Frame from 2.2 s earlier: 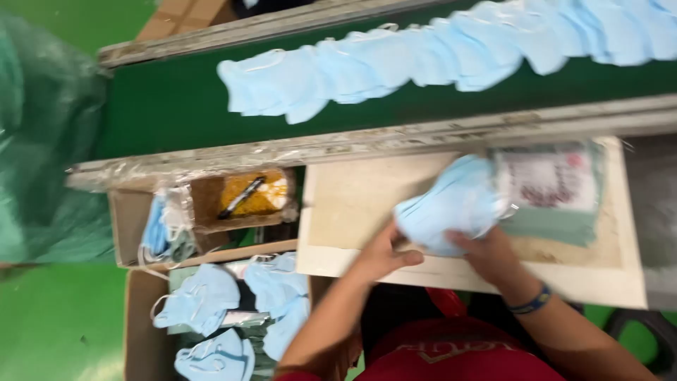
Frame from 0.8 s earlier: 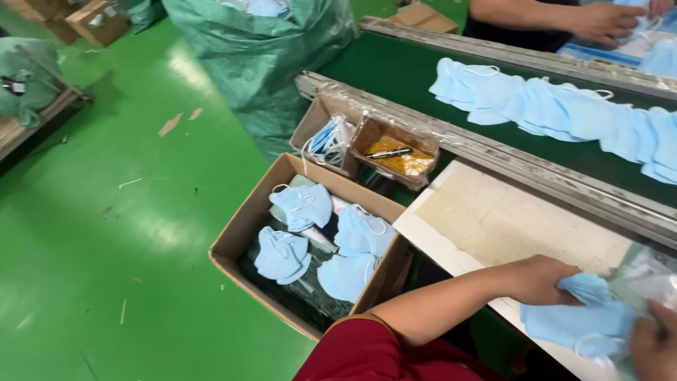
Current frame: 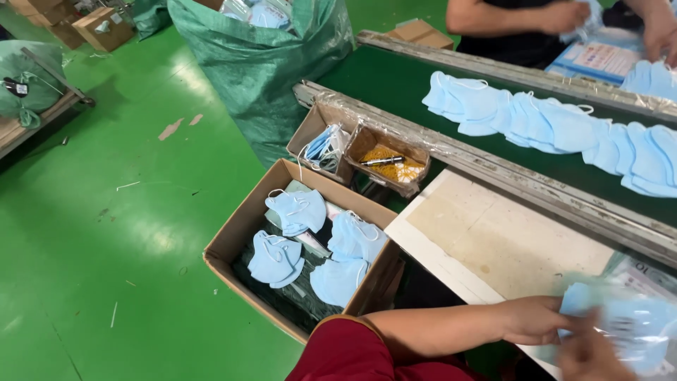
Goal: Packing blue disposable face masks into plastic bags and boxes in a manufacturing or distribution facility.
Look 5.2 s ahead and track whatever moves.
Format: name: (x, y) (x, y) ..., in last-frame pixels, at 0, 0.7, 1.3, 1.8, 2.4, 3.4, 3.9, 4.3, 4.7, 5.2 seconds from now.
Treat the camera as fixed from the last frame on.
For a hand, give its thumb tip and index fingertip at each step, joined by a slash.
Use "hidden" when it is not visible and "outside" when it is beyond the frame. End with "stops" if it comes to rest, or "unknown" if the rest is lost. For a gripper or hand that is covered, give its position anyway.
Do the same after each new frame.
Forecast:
stack of blue masks: (619, 323) outside (538, 325) outside hidden hidden hidden hidden hidden hidden
printed plastic mask bag: (624, 323) outside (538, 311) outside hidden hidden hidden hidden hidden hidden
stack of blue masks: (465, 103) (465, 103) (465, 103) (465, 103) (434, 75) (474, 273) (516, 290) (464, 334) outside (576, 356)
printed plastic mask bag: hidden (671, 336) (671, 336) (671, 336) (671, 336) (671, 336) (671, 336) (671, 336) (660, 328) (676, 347)
left hand: (582, 328)/(594, 323) outside/(570, 355) (514, 292)/(504, 283) (340, 57)/(340, 61) (433, 82)/(406, 62) (467, 282)/(479, 243) (491, 290)/(502, 258) (489, 326)/(503, 310) outside (566, 350)/(576, 342)
right hand: (562, 339)/(574, 314) outside (580, 286)/(586, 293) (469, 133)/(481, 106) (434, 124)/(443, 108) (483, 287)/(491, 258) (499, 302)/(501, 283) (591, 363)/(599, 344) (627, 363)/(635, 357) (650, 359)/(634, 344)

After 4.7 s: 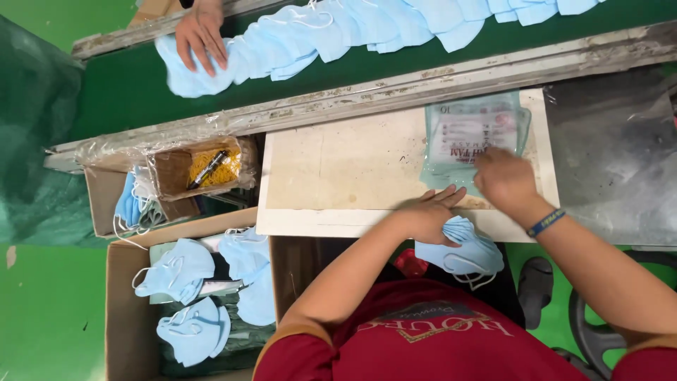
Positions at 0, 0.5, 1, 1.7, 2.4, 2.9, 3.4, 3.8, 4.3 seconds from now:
stack of blue masks: (461, 250) (445, 208) (436, 183) (457, 233) (448, 242) (450, 243) outside hidden hidden
printed plastic mask bag: (471, 143) (476, 159) (501, 156) (445, 237) (427, 240) (427, 243) outside hidden hidden
stack of blue masks: hidden (264, 54) (264, 54) (264, 54) (264, 54) (264, 54) (264, 54) (219, 57) (293, 98)
left hand: (455, 250)/(464, 224) (431, 214)/(437, 198) (427, 190)/(429, 177) (445, 245)/(454, 229) (422, 234)/(417, 215) (411, 229)/(401, 222) (66, 124)/(84, 122) (213, 51)/(196, 70) (286, 120)/(265, 93)
right hand: (477, 178)/(478, 170) (478, 172)/(465, 169) (441, 192)/(440, 162) (430, 239)/(419, 197) (445, 224)/(439, 217) (468, 210)/(464, 202) (312, 103)/(299, 67) (256, 95)/(273, 64) (312, 103)/(308, 72)

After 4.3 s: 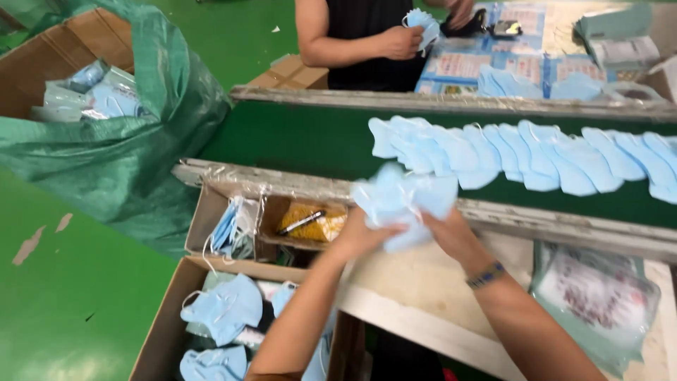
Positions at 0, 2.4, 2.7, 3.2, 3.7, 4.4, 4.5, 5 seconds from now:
stack of blue masks: (404, 203) outside outside outside outside outside outside outside
printed plastic mask bag: (590, 307) (590, 307) (576, 328) (585, 322) (593, 368) outside outside outside
left hand: (393, 221)/(383, 191) (465, 373)/(474, 355) outside outside (502, 364)/(504, 341) (510, 375)/outside outside outside/(517, 370)
right hand: (420, 214)/(422, 185) (598, 373)/(592, 357) (560, 380)/(554, 362) (565, 349)/(561, 331) (563, 359)/(551, 340) outside/(500, 354) outside/(502, 367) (534, 373)/(530, 356)

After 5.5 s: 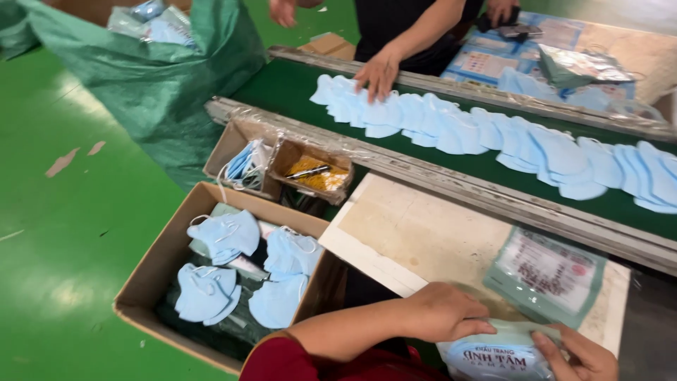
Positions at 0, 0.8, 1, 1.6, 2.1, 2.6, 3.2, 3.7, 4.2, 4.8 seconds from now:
stack of blue masks: (497, 358) outside outside hidden hidden hidden hidden hidden hidden hidden
printed plastic mask bag: (499, 351) (255, 12) outside hidden hidden hidden hidden hidden hidden hidden
stack of blue masks: hidden (432, 123) (432, 123) (446, 127) (431, 254) (441, 270) (438, 299) (454, 287) (417, 300) (462, 368)
printed plastic mask bag: (545, 275) (545, 275) (545, 275) (545, 275) (545, 275) (545, 275) (545, 275) (545, 275) (545, 275) (524, 283)
left hand: (488, 331)/(475, 320) (291, 114)/(302, 121) (381, 134)/(373, 127) (449, 138)/(426, 114) (422, 285)/(432, 236) (430, 287)/(434, 250) (427, 286)/(439, 267) (434, 289)/(444, 269) (414, 291)/(430, 275) (454, 373)/(462, 345)
right hand: (538, 339)/(543, 325) (476, 188)/(483, 171) (487, 156)/(492, 147) (459, 155)/(473, 136) (438, 285)/(450, 242) (436, 295)/(448, 267) (454, 314)/(457, 291) (444, 306)/(450, 279) (529, 319)/(528, 298) (508, 331)/(508, 317)

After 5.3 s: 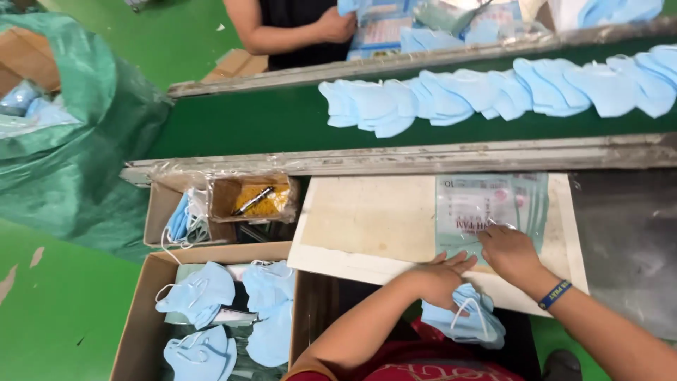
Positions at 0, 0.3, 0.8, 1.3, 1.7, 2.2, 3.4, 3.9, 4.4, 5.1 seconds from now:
stack of blue masks: (465, 315) (464, 313) (408, 230) (427, 246) (446, 236) (473, 325) (482, 308) (424, 261) (11, 100) hidden
printed plastic mask bag: (476, 215) (478, 221) (482, 206) (488, 229) (456, 234) (473, 323) (481, 303) (418, 252) (14, 99) hidden
stack of blue masks: (367, 106) (367, 106) (367, 106) (367, 106) (367, 106) (367, 106) (367, 106) (367, 106) (367, 106) (272, 97)
left hand: (462, 322)/(468, 289) (461, 313)/(469, 284) (394, 233)/(401, 215) (426, 241)/(429, 228) (432, 258)/(441, 246) (451, 345)/(465, 331) (458, 293)/(449, 289) (378, 225)/(379, 221) (233, 110)/(218, 121) (287, 112)/(266, 90)
right hand: (485, 254)/(484, 244) (473, 244)/(460, 235) (487, 208)/(475, 196) (452, 242)/(453, 212) (433, 272)/(427, 247) (450, 332)/(440, 295) (511, 286)/(506, 285) (439, 209)/(438, 195) (312, 143)/(316, 122) (334, 125)/(345, 103)

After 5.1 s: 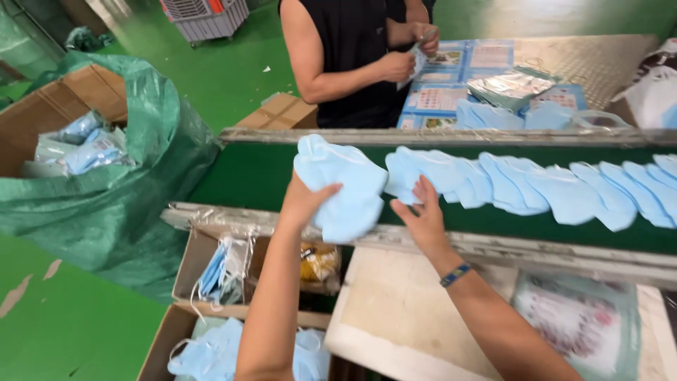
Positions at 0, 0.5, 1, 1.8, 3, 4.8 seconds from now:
stack of blue masks: (341, 187) (447, 334) (434, 359) outside outside outside
printed plastic mask bag: (573, 323) (573, 323) (573, 323) (573, 323) (565, 335) outside
left hand: (343, 189)/(321, 161) (447, 372)/(416, 287) outside/(417, 318) outside/(447, 341) outside outside
right hand: (391, 207)/(402, 183) (456, 368)/(463, 313) outside/(449, 334) (463, 376)/(464, 353) outside outside

